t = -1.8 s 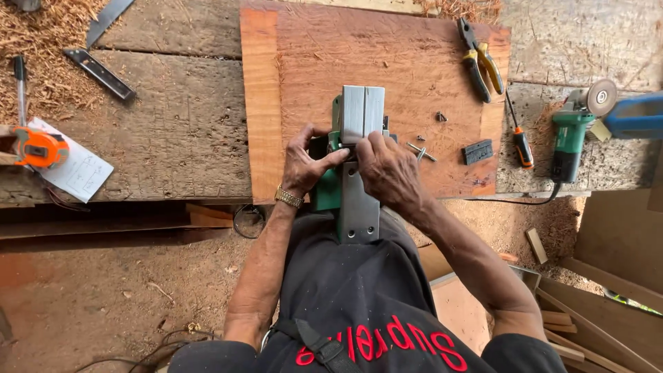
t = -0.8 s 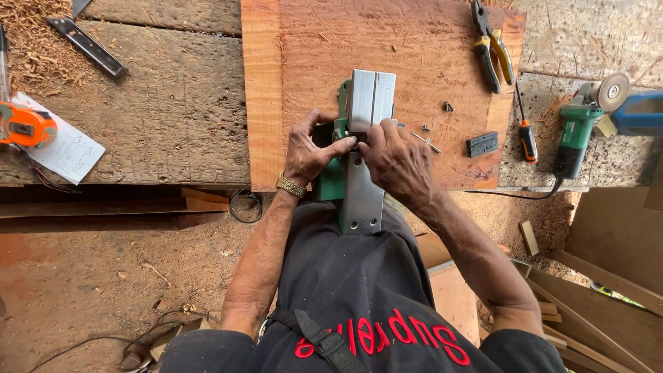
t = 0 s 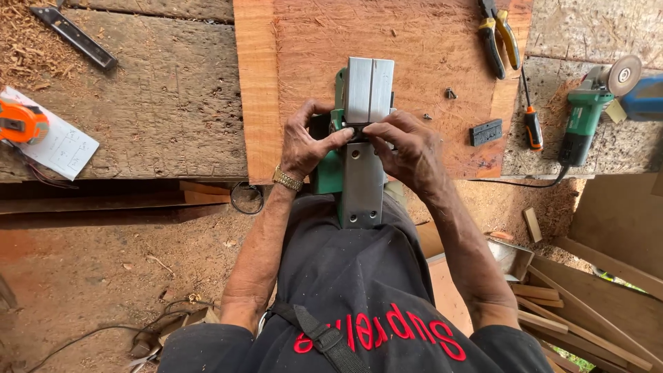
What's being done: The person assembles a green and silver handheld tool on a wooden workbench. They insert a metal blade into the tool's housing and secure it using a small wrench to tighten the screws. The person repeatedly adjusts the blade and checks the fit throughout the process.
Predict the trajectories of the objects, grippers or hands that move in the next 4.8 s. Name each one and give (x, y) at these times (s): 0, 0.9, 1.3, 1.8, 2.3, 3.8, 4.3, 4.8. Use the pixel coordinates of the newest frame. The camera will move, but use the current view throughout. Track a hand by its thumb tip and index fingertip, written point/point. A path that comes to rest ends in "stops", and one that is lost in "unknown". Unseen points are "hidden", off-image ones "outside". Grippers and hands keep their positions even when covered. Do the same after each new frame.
green and silver electric planer: (358, 145) (360, 146) (360, 145) (361, 145) (363, 146) (394, 126) (394, 123) (388, 126)
small metal T-handle socket wrench: (431, 134) (431, 134) (431, 134) (431, 134) (431, 134) (431, 134) (429, 115) (427, 126)
left hand: (350, 133)/(335, 113) (349, 135)/(334, 115) (348, 135)/(334, 116) (348, 135)/(334, 117) (350, 137)/(333, 118) (401, 118)/(373, 106) (396, 115)/(362, 112) (393, 116)/(360, 112)
right hand: (371, 137)/(369, 128) (368, 136)/(371, 130) (367, 137)/(374, 132) (368, 134)/(373, 130) (371, 135)/(375, 130) (392, 200)/(415, 142) (437, 123)/(441, 114) (441, 112)/(445, 109)

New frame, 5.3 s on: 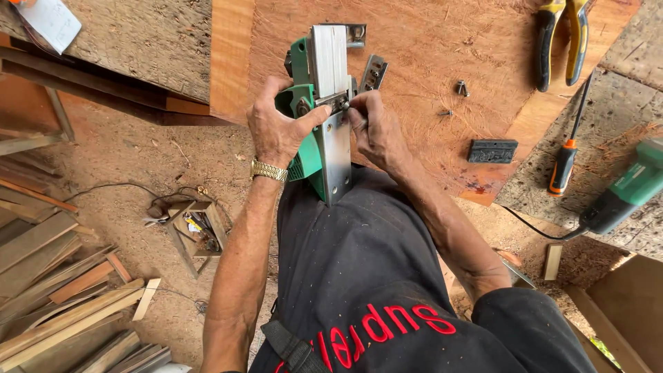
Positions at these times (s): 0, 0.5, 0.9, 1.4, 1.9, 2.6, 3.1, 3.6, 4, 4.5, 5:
green and silver electric planer: (321, 114) (315, 114) (313, 114) (312, 113) (311, 106) (313, 114) (311, 111) (311, 111) (309, 108) (310, 104) (310, 120)
small metal T-handle socket wrench: (350, 108) (351, 114) (349, 117) (349, 122) (356, 125) (350, 129) (344, 120) (343, 120) (352, 127) (360, 125) (340, 128)
left hand: (328, 110)/(295, 85) (323, 109)/(292, 87) (321, 109)/(290, 87) (319, 110)/(290, 90) (319, 106)/(288, 84) (318, 114)/(285, 91) (319, 114)/(288, 88) (319, 114)/(288, 88) (317, 111)/(287, 88) (318, 111)/(286, 84) (312, 120)/(280, 93)
right hand: (351, 111)/(357, 102) (347, 115)/(346, 106) (350, 118)/(346, 110) (337, 113)/(345, 110) (348, 93)/(354, 102) (348, 120)/(342, 108) (342, 124)/(339, 114) (338, 123)/(335, 112) (332, 95)/(340, 106) (350, 103)/(356, 114) (338, 128)/(335, 120)

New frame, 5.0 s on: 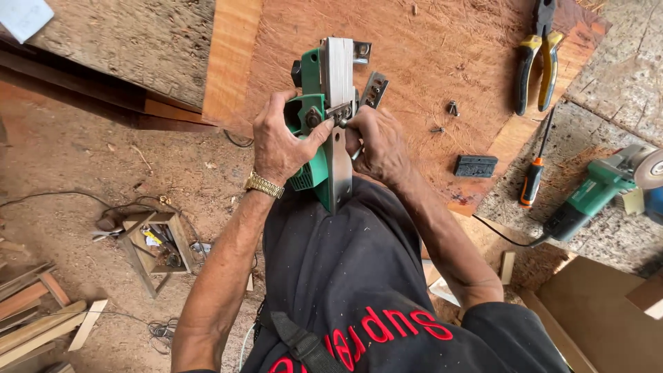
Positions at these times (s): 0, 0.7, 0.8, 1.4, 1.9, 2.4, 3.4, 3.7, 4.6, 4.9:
green and silver electric planer: (325, 122) (323, 115) (321, 113) (322, 114) (321, 111) (319, 106) (322, 117) (321, 116) (331, 124) (327, 125)
small metal T-handle socket wrench: (350, 131) (349, 132) (349, 130) (349, 140) (345, 136) (339, 112) (339, 132) (342, 123) (413, 137) (413, 137)
left hand: (328, 122)/(295, 93) (327, 120)/(298, 85) (327, 119)/(295, 84) (327, 118)/(297, 83) (326, 120)/(296, 82) (327, 119)/(294, 75) (329, 128)/(269, 90) (323, 129)/(288, 113) (329, 141)/(295, 124) (324, 149)/(301, 124)
right hand: (354, 131)/(355, 123) (335, 121)/(342, 116) (335, 108)/(343, 114) (349, 120)/(348, 116) (342, 122)/(342, 116) (335, 110)/(344, 113) (330, 133)/(338, 114) (332, 139)/(330, 120) (371, 116)/(381, 98) (361, 96)/(357, 90)

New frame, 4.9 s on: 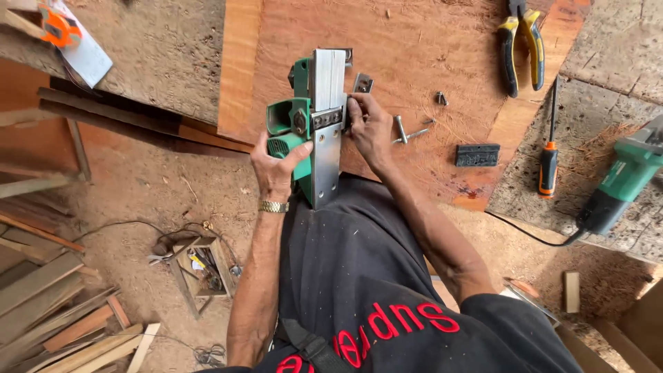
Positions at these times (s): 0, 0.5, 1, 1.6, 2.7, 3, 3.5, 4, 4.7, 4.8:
green and silver electric planer: (316, 124) (313, 114) (309, 117) (309, 114) (298, 111) (297, 112) (295, 114) (291, 135) (267, 145) (265, 145)
slotted metal planer blade: (362, 87) (362, 87) (362, 87) (347, 108) (319, 108) (319, 109) (317, 110) (297, 125) (276, 143) (273, 143)
left hand: (307, 140)/(290, 122) (309, 133)/(283, 114) (306, 114)/(269, 76) (305, 115)/(283, 78) (272, 118)/(257, 95) (271, 119)/(255, 95) (295, 132)/(262, 98) (252, 150)/(266, 132) (257, 142)/(266, 112) (254, 143)/(260, 113)
right hand: (349, 97)/(347, 94) (347, 113)/(352, 111) (364, 106)/(371, 97) (353, 94)/(366, 88) (322, 111)/(329, 111) (319, 105)/(330, 109) (321, 108)/(327, 106) (291, 131)/(327, 111) (276, 151)/(306, 125) (289, 146)/(308, 124)

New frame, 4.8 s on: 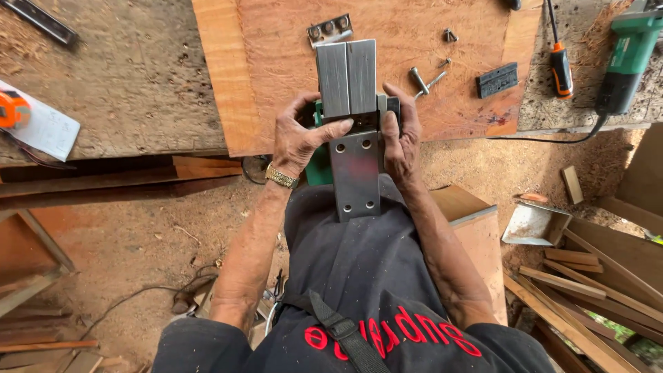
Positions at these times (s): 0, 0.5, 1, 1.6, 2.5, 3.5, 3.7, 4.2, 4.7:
metal clamp plate with three bolts: (329, 30) (329, 30) (329, 30) (329, 30) (358, 16) (404, 41) (401, 44) (404, 45) (383, 128)
left hand: (348, 128)/(330, 100) (356, 132)/(333, 104) (356, 130)/(331, 104) (357, 126)/(332, 105) (348, 118)/(335, 94) (349, 117)/(336, 93) (351, 120)/(335, 89) (344, 125)/(335, 95) (279, 108)/(334, 92)
right hand: (380, 118)/(390, 89) (377, 122)/(387, 92) (377, 117)/(384, 89) (377, 117)/(384, 91) (360, 45)/outside (396, 69)/(417, 36) (392, 74)/(403, 17) (394, 70)/(419, 15) (372, 158)/(424, 108)

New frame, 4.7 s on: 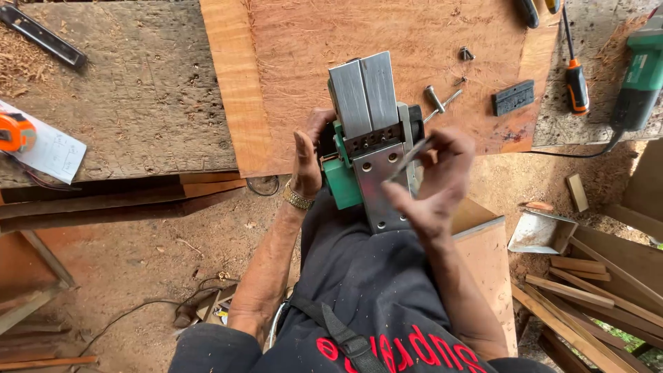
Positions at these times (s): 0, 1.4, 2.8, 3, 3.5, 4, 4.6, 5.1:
green and silver electric planer: (371, 145) (371, 144) (385, 143) stops
metal clamp plate with three bolts: (408, 160) (389, 140) (399, 136) (399, 138) (398, 139) stops
left hand: (294, 132)/(345, 113) (373, 146)/(351, 120) (385, 137)/(360, 112) stops
right hand: (389, 183)/(440, 133) (361, 163)/(404, 132) (411, 142)/(410, 136) (412, 151)/(406, 139) (412, 140)/(412, 135) (399, 134)/(415, 141) (400, 139)/(407, 130) (400, 136)/(414, 134)

